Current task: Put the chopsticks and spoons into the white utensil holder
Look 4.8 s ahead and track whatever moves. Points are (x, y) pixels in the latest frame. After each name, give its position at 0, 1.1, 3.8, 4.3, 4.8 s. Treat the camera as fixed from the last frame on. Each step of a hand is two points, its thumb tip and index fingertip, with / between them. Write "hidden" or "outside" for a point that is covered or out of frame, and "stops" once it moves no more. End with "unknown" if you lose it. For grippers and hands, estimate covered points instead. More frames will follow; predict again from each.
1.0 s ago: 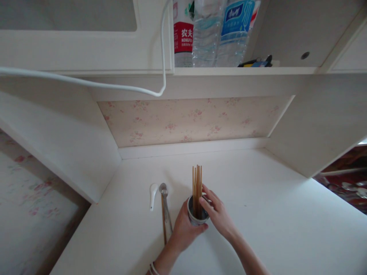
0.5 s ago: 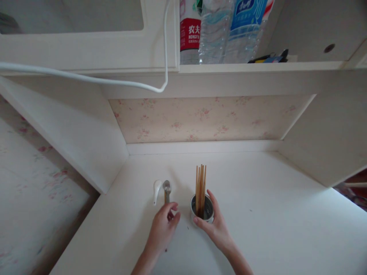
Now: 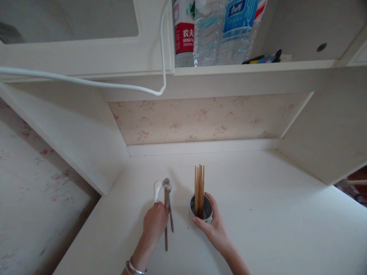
single wooden chopstick: (166, 222) (169, 183) hidden hidden hidden
long metal spoon: (170, 208) (170, 208) (159, 206) (158, 198) (193, 180)
left hand: (166, 206)/(164, 211) (170, 191)/(171, 193) (202, 232)/(196, 200) (200, 225)/(198, 205) unknown
right hand: (196, 216)/(205, 194) (194, 216)/(205, 194) (170, 195)/(169, 185) (168, 189)/(166, 184) (207, 174)/(207, 171)

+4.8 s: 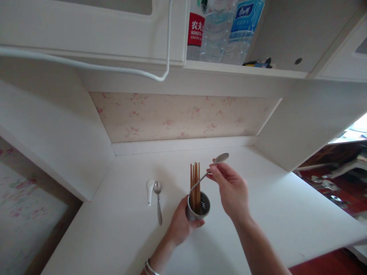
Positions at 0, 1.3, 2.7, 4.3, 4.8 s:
long metal spoon: (208, 173) (207, 193) (209, 192) (207, 197) (207, 193)
metal spoon: (159, 202) (159, 202) (188, 187) (190, 193) (189, 192)
right hand: (211, 167)/(209, 166) (197, 212)/(200, 191) (196, 213)/(201, 192) (143, 194)/(146, 190) (153, 196)/(152, 203)

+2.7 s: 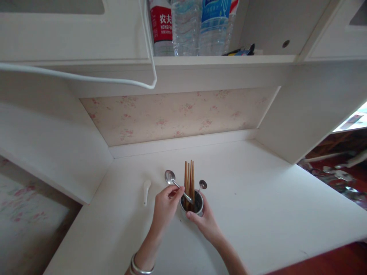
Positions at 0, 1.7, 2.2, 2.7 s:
white utensil holder: (192, 204) (190, 204) (186, 206) (182, 208)
metal spoon: (178, 186) (183, 192) (181, 191) (179, 190)
white ceramic spoon: (146, 191) (144, 185) (140, 192) (191, 193)
left hand: (184, 188)/(183, 193) (193, 217)/(185, 193) unknown
right hand: (187, 213)/(193, 190) (137, 195)/(141, 191) (141, 197)/(141, 204) (187, 196)/(185, 202)

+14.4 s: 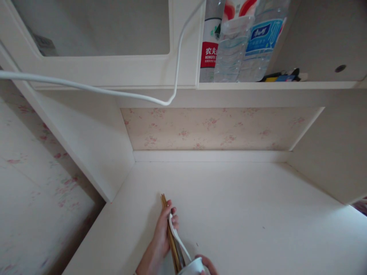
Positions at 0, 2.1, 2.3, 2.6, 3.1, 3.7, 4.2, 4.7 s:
white utensil holder: hidden hidden hidden hidden (217, 247) (194, 201) (170, 168) (174, 169)
bunch of wooden chopsticks: (172, 235) (160, 178) (158, 175) (149, 180) stops
white ceramic spoon: (178, 237) hidden hidden hidden hidden (142, 175) stops
left hand: (174, 204)/(172, 203) (159, 184)/(158, 179) (156, 178)/(155, 177) (151, 176)/(149, 174) (157, 174)/(156, 171) (152, 244)/(151, 231) (152, 244)/(156, 231) (152, 243)/(155, 231)

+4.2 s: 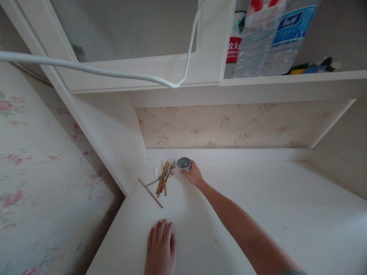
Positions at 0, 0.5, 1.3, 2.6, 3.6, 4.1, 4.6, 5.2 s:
left hand: (171, 237)/(174, 225) (171, 236)/(173, 225) (210, 221)/(214, 224) (210, 224)/(214, 226) (209, 224)/(214, 227) (189, 198)/(190, 199) (170, 176)/(165, 170) (166, 185)/(166, 177)
right hand: (182, 171)/(186, 162) (188, 174)/(196, 164) (212, 232)/(208, 235) (212, 237)/(208, 237) (212, 236)/(208, 237) (209, 234)/(209, 240) stops

